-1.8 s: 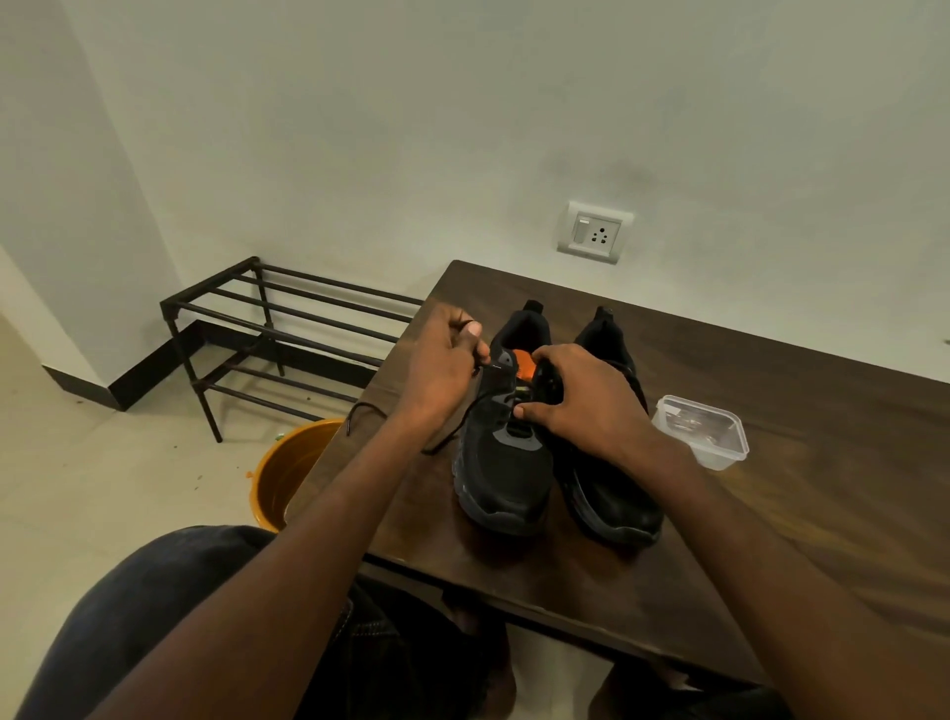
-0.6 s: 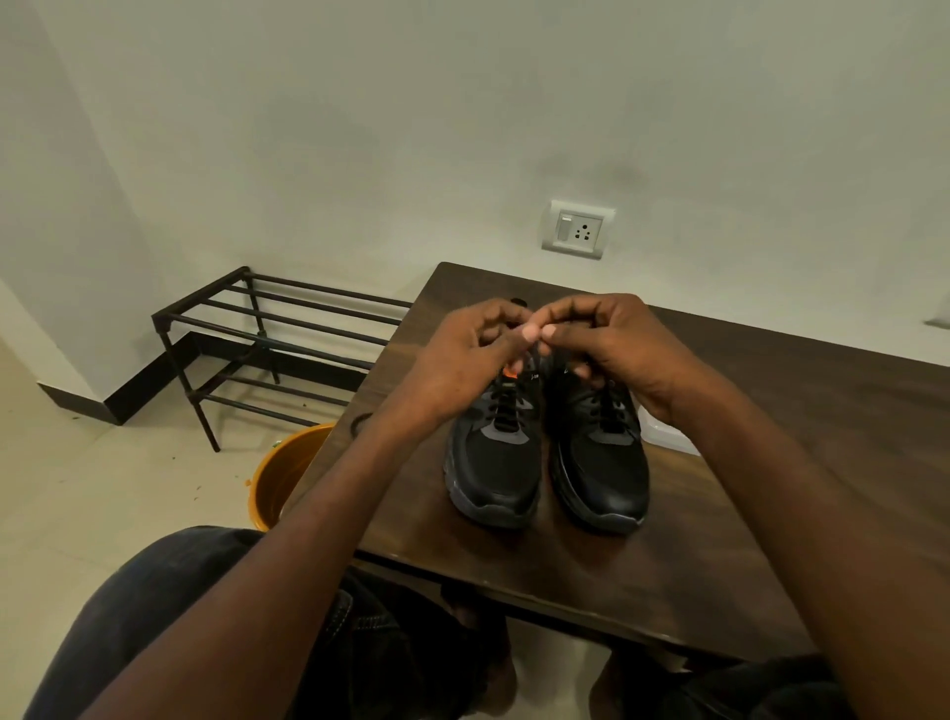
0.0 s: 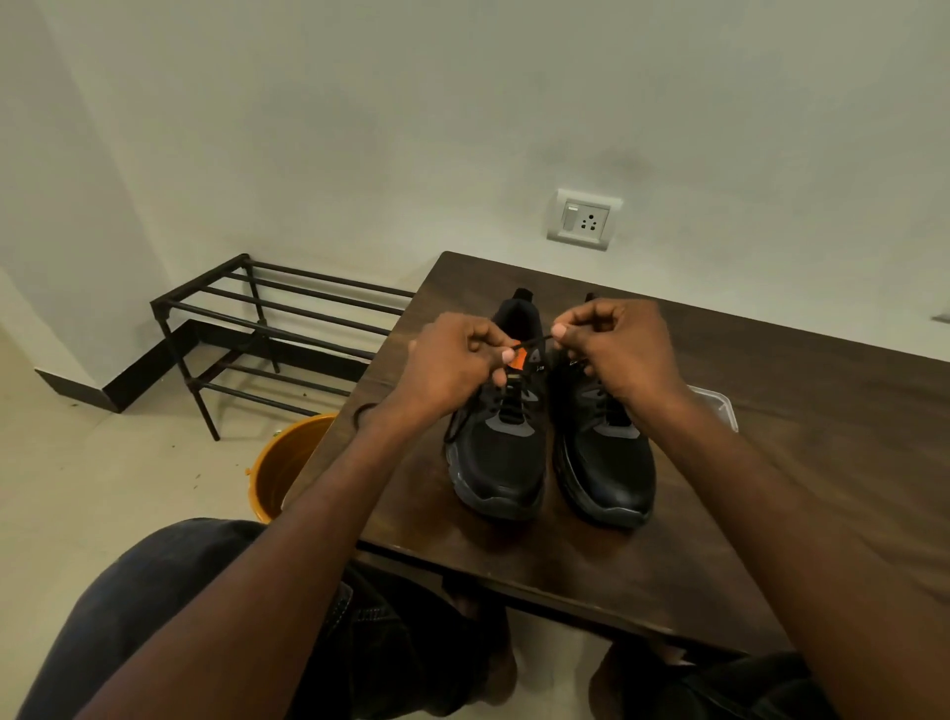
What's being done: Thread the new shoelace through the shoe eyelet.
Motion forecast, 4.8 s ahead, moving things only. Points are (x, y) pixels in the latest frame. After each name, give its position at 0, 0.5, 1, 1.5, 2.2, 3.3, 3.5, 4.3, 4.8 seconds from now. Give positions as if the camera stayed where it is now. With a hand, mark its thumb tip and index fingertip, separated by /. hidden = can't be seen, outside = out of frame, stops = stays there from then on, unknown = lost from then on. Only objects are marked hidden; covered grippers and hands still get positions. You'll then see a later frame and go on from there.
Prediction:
black shoelace: (514, 374) (512, 382) (521, 392) (521, 389) (534, 387) (536, 380) (524, 391) (521, 390) (512, 367)
left hand: (512, 351)/(517, 352) (512, 344)/(517, 344) (525, 361)/(533, 354) (524, 364)/(532, 374) (525, 364)/(525, 347) (487, 371)/(522, 348) (485, 371)/(522, 347) (488, 370)/(493, 347) (494, 292)/(544, 325)
right hand: (559, 326)/(557, 324) (555, 364)/(527, 336) (552, 359)/(544, 347) (543, 357)/(534, 345) (550, 372)/(548, 353) (651, 310)/(647, 313) (565, 344)/(574, 331) (561, 374)/(548, 367) (541, 311)/(532, 303)

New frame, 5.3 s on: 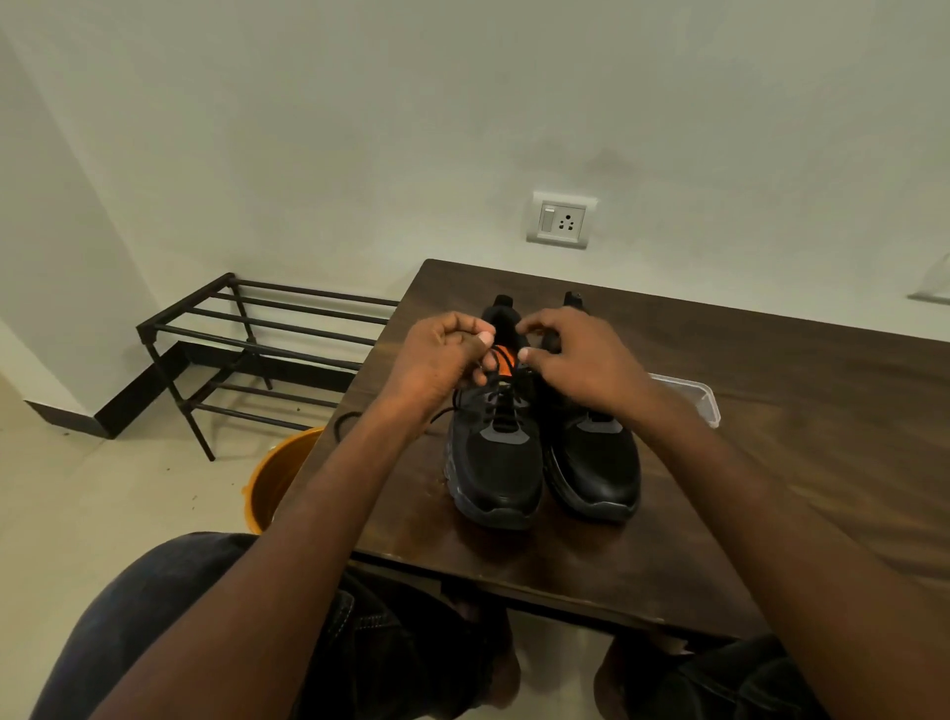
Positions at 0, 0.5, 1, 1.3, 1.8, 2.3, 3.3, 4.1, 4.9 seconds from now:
left hand: (485, 338)/(488, 339) (490, 325)/(500, 321) (471, 363)/(489, 350) (473, 359)/(486, 347) (479, 358)/(479, 354) (457, 310)/(458, 312) (455, 333)/(453, 335) (404, 374)/(411, 359) (513, 346)/(518, 337)
right hand: (523, 358)/(522, 333) (521, 345)/(519, 344) (505, 355)/(495, 350) (501, 357)/(491, 352) (500, 361)/(483, 348) (500, 379)/(501, 353) (497, 382)/(500, 337) (597, 271)/(595, 260) (521, 333)/(514, 328)

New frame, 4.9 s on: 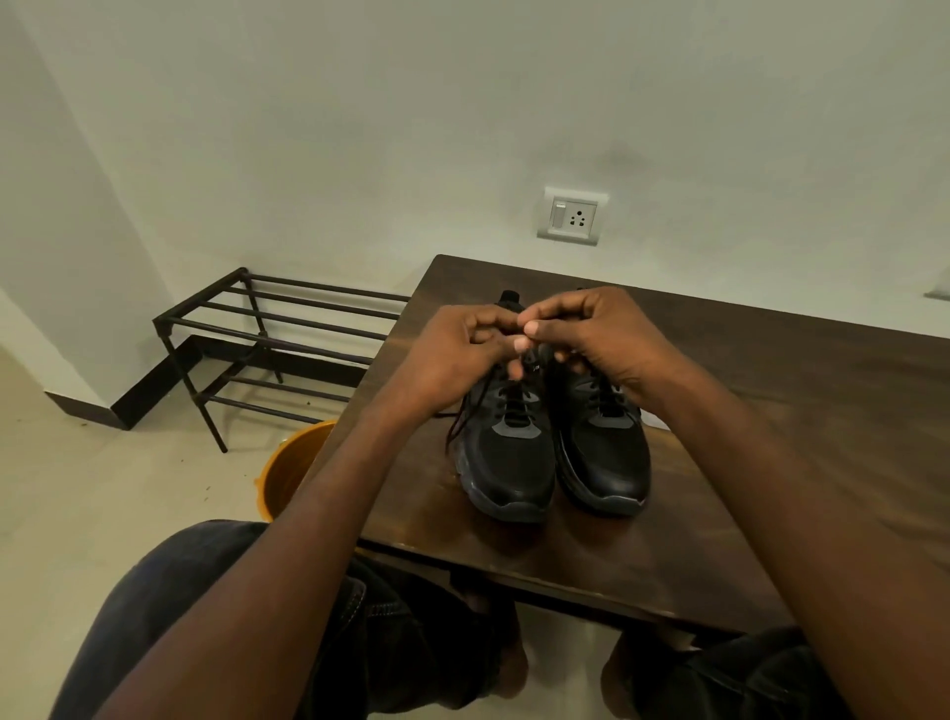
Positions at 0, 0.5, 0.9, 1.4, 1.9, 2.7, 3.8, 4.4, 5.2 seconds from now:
black shoelace: (514, 380) (515, 381) (512, 383) (518, 388) (522, 389) (524, 380) (514, 386) (509, 398) (485, 395)
left hand: (526, 340)/(530, 331) (514, 344)/(515, 342) (502, 337)/(508, 332) (516, 348)/(530, 345) (519, 353)/(522, 351) (481, 357)/(509, 346) (487, 359)/(500, 335) (494, 326)/(488, 376) (476, 323)/(475, 351)
right hand: (534, 328)/(526, 322) (538, 330)/(538, 327) (544, 369)/(517, 344) (545, 366)/(529, 345) (545, 360)/(523, 347) (619, 311)/(620, 296) (534, 360)/(535, 348) (507, 390)/(480, 384) (493, 384)/(498, 366)

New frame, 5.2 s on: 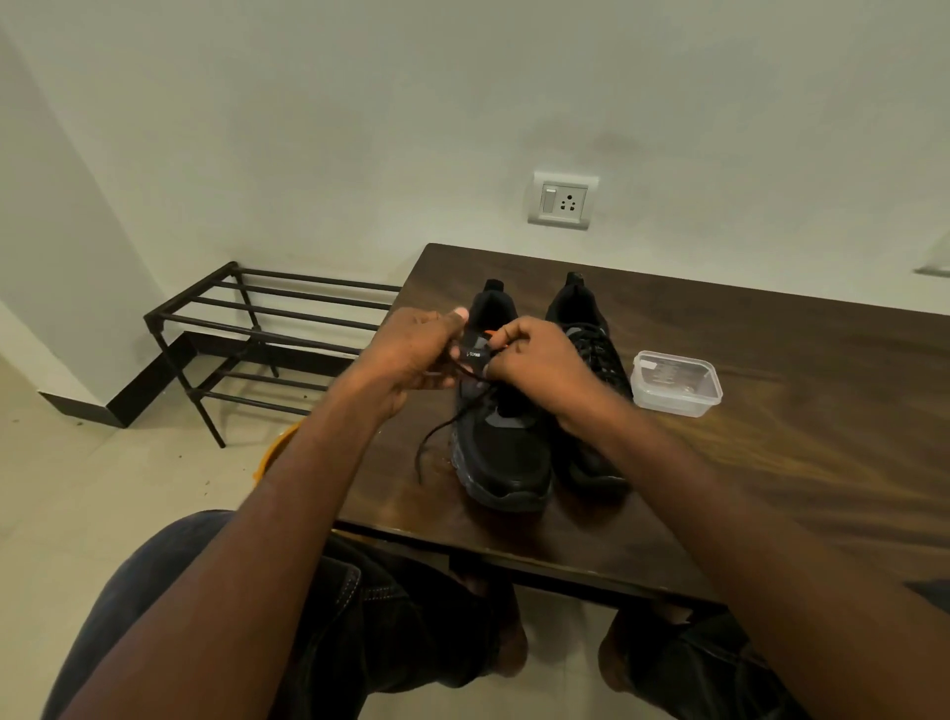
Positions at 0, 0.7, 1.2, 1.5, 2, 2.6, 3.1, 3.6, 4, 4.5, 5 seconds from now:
black shoelace: (477, 380) (504, 365) (499, 362) (500, 362) (502, 357) (506, 361) (504, 361) (504, 367) stops
left hand: (466, 308)/(466, 336) (508, 320)/(514, 303) (496, 290)/(500, 311) (494, 296)/(497, 319) (470, 337)/(465, 350) (464, 338)/(456, 349) (472, 315)/(465, 319) (492, 328)/(510, 316) (506, 327)/(509, 328) (514, 348)/(504, 340) (494, 331)/(501, 336)
right hand: (485, 369)/(489, 351) (524, 319)/(509, 313) (503, 307)/(520, 341) (507, 305)/(506, 317) (531, 337)/(539, 320) (552, 339)/(556, 345) (537, 334)/(534, 342) (517, 334)/(502, 316) (522, 319)/(513, 326) (525, 322)/(517, 332) (518, 343)/(509, 347)

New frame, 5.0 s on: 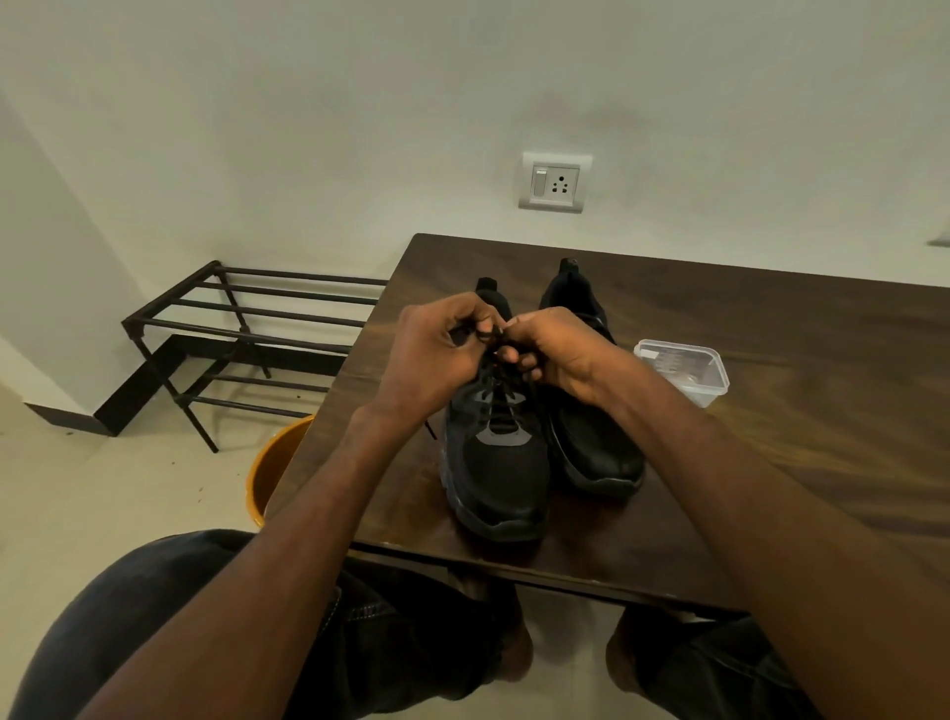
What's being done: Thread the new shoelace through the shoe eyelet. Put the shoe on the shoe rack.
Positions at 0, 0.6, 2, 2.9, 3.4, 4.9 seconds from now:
black sneaker with orange tongue tab: (494, 426) (498, 425) (494, 412) (461, 447) (488, 457) (328, 281)
black sneaker with orange tongue tab: (586, 407) (586, 407) (602, 406) (582, 426) (421, 408) (229, 253)
black shoelace: (499, 368) (495, 373) (493, 369) (477, 408) (516, 410) (330, 242)
left hand: (481, 327)/(488, 332) (482, 343)/(476, 337) (508, 404)/(455, 375) (571, 358)/(553, 340) (448, 368)/(420, 384) (244, 273)/(245, 281)
right hand: (509, 338)/(499, 343) (483, 348)/(497, 335) (547, 424)/(596, 360) (455, 500)/(467, 440) (528, 479)/(532, 428) (327, 274)/(343, 273)

